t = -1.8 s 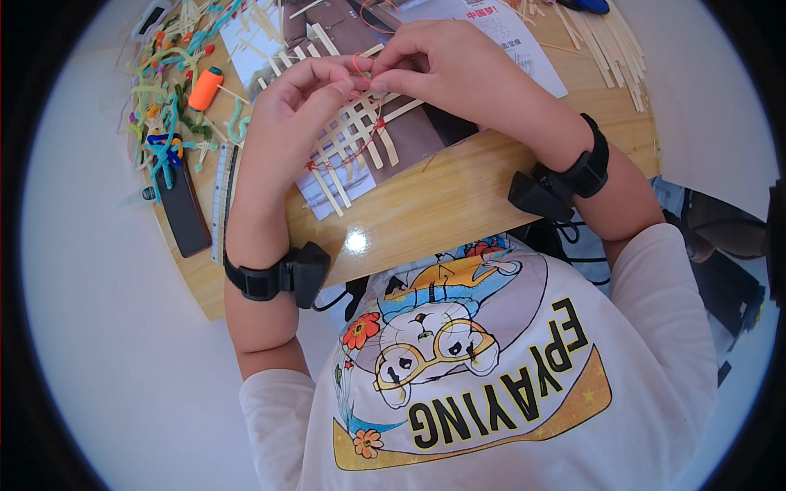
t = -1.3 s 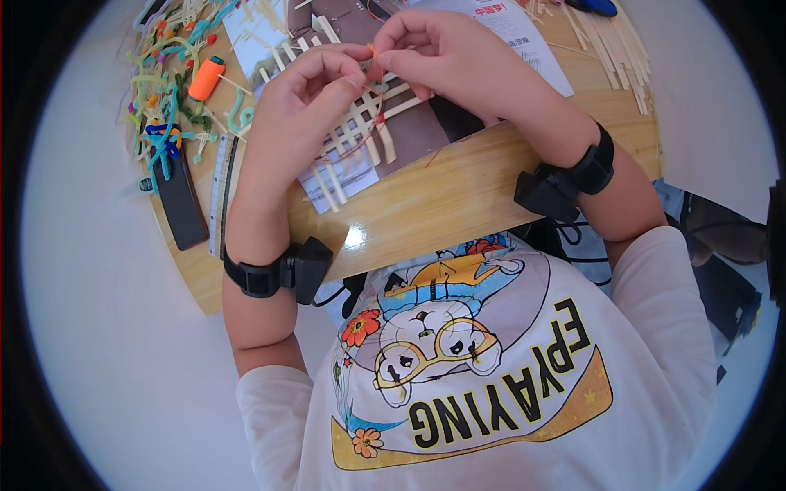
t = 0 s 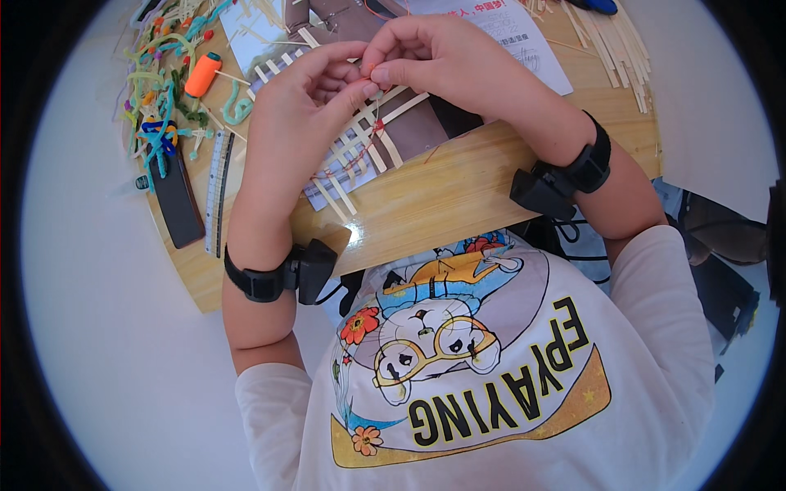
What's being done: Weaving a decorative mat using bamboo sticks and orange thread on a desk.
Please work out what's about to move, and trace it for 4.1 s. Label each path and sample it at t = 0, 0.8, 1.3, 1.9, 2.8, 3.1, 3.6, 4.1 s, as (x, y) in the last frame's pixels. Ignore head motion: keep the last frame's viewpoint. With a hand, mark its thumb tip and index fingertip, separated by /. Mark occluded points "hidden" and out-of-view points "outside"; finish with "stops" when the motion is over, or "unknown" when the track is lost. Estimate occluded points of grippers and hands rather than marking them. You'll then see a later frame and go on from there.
left hand: (375, 87)/(366, 57) (365, 81)/(361, 79) stops
right hand: (375, 79)/(367, 74) (378, 89)/(370, 59) (374, 81)/(368, 61) (377, 73)/(359, 61) (372, 72)/(356, 60) (375, 73)/(366, 61) (378, 73)/(374, 65) (377, 85)/(376, 69)

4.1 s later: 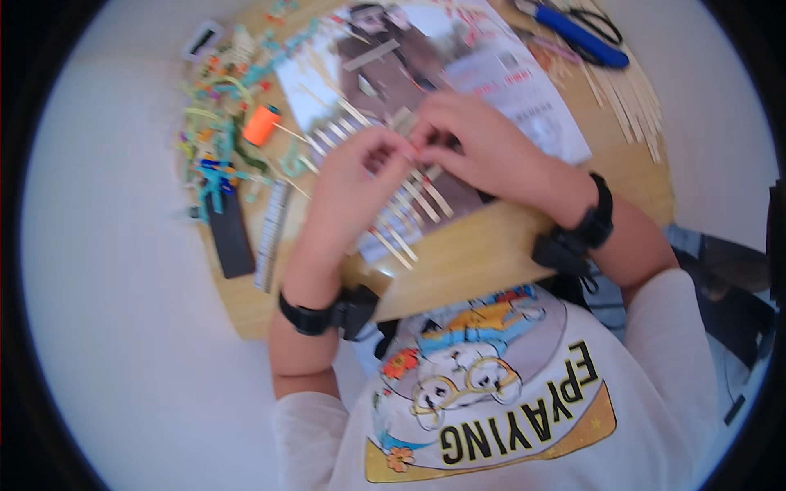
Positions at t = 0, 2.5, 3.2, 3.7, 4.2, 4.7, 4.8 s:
right hand: (425, 153)/(424, 139) (428, 141)/(426, 134) stops

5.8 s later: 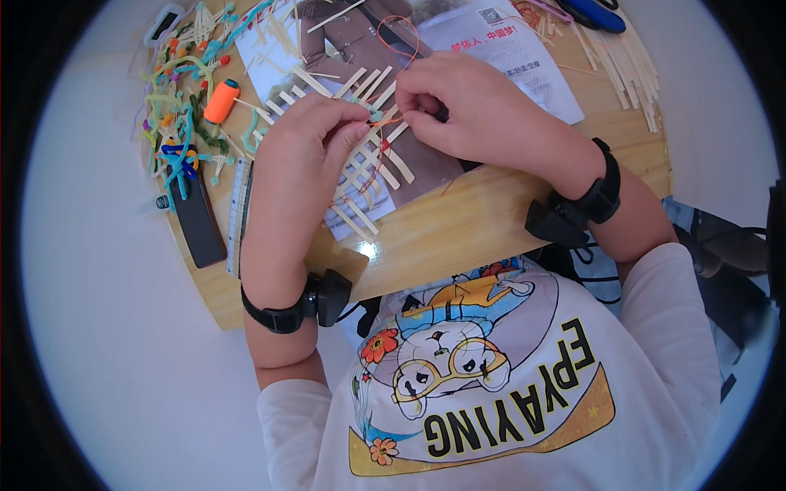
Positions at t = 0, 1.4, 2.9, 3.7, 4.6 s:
left hand: (360, 127)/(357, 117) (351, 135)/(344, 130) (364, 119)/(357, 106) (374, 117)/(365, 110) (375, 133)/(363, 125)
right hand: (415, 115)/(422, 110) (432, 121)/(441, 116) (425, 111)/(433, 106) (405, 112)/(404, 104) (401, 128)/(402, 116)

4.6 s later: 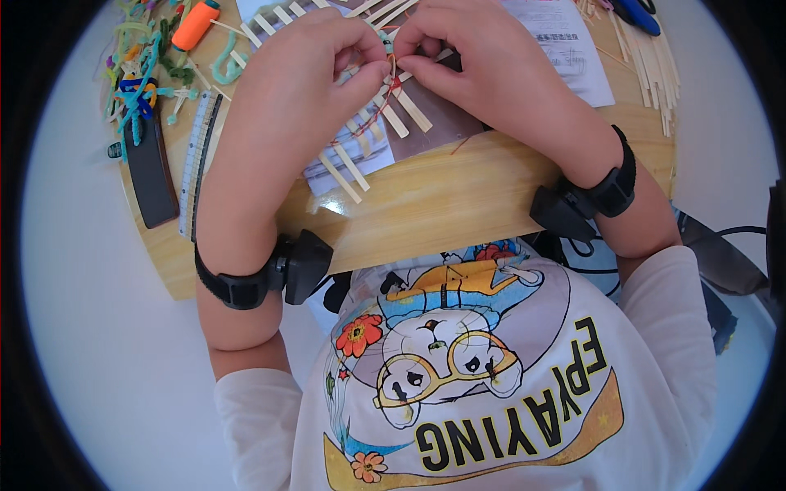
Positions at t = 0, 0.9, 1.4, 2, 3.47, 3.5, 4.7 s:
left hand: (378, 69)/(364, 58) (357, 74)/(360, 59) (370, 52)/(387, 25) (364, 46)/(392, 23) unknown
right hand: (414, 66)/(418, 52) (433, 70)/(437, 57) (429, 65)/(431, 54) (428, 64)/(430, 52) (434, 62)/(437, 55) (430, 63)/(436, 58) (441, 78)/(446, 70)

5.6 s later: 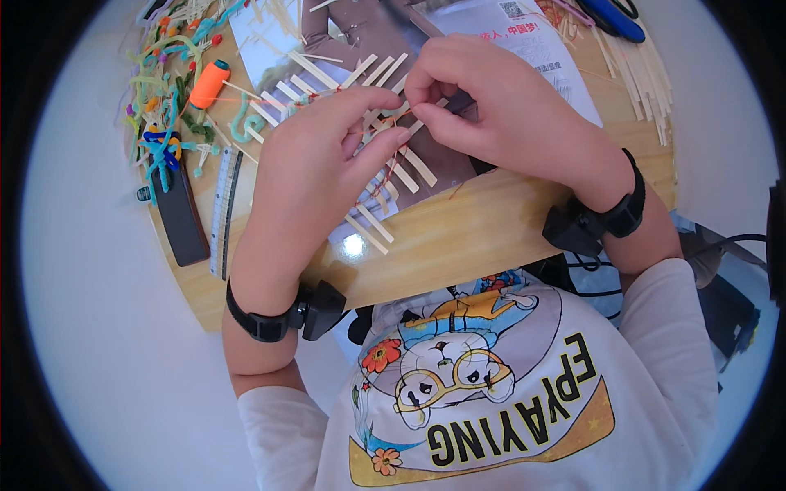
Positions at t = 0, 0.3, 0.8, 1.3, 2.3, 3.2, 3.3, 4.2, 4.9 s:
length of orange thread: (400, 114) (407, 126) (403, 109) (400, 102) (385, 95) (388, 120) stops
left hand: (395, 138)/(383, 114) (401, 140)/(392, 122) (395, 121)/(386, 119) (389, 114)/(380, 110) (385, 130)/(382, 104) (356, 100)/(362, 72) (360, 101)/(362, 68) (399, 131)/(383, 113) (399, 133)/(378, 120)
right hand: (426, 117)/(430, 102) (423, 126)/(426, 109) (423, 112)/(422, 97) (402, 125)/(394, 104) (400, 111)/(397, 108) (403, 124)/(394, 117) (403, 127)/(395, 119) (405, 118)/(404, 116) (407, 123)/(402, 117)

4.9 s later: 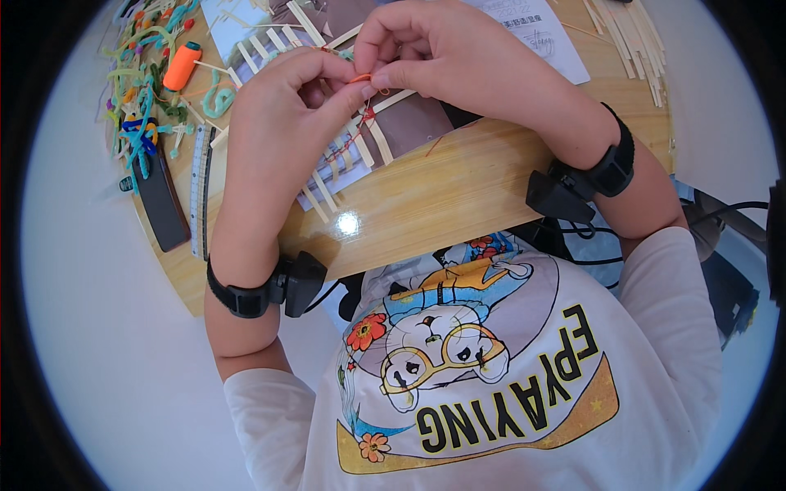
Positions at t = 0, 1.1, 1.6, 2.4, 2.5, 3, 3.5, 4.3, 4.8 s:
woven bamboo stick mat: (314, 106) (306, 109) (306, 107) (305, 107) (305, 108) (303, 109) (292, 106) (298, 117) (300, 117)
left hand: (371, 93)/(349, 82) (356, 89)/(347, 78) (357, 86)/(344, 78) (356, 87)/(344, 78) (355, 89)/(343, 78) (355, 88)/(340, 78) (312, 90)/(302, 91) (305, 99)/(297, 94) (361, 98)/(354, 63)
right hand: (377, 81)/(372, 75) (379, 55)/(370, 54) (379, 71)/(373, 60) (376, 75)/(375, 62) (376, 76)/(375, 63) (371, 78)/(372, 64) (387, 82)/(400, 74) (404, 82)/(410, 69) (388, 84)/(394, 81)

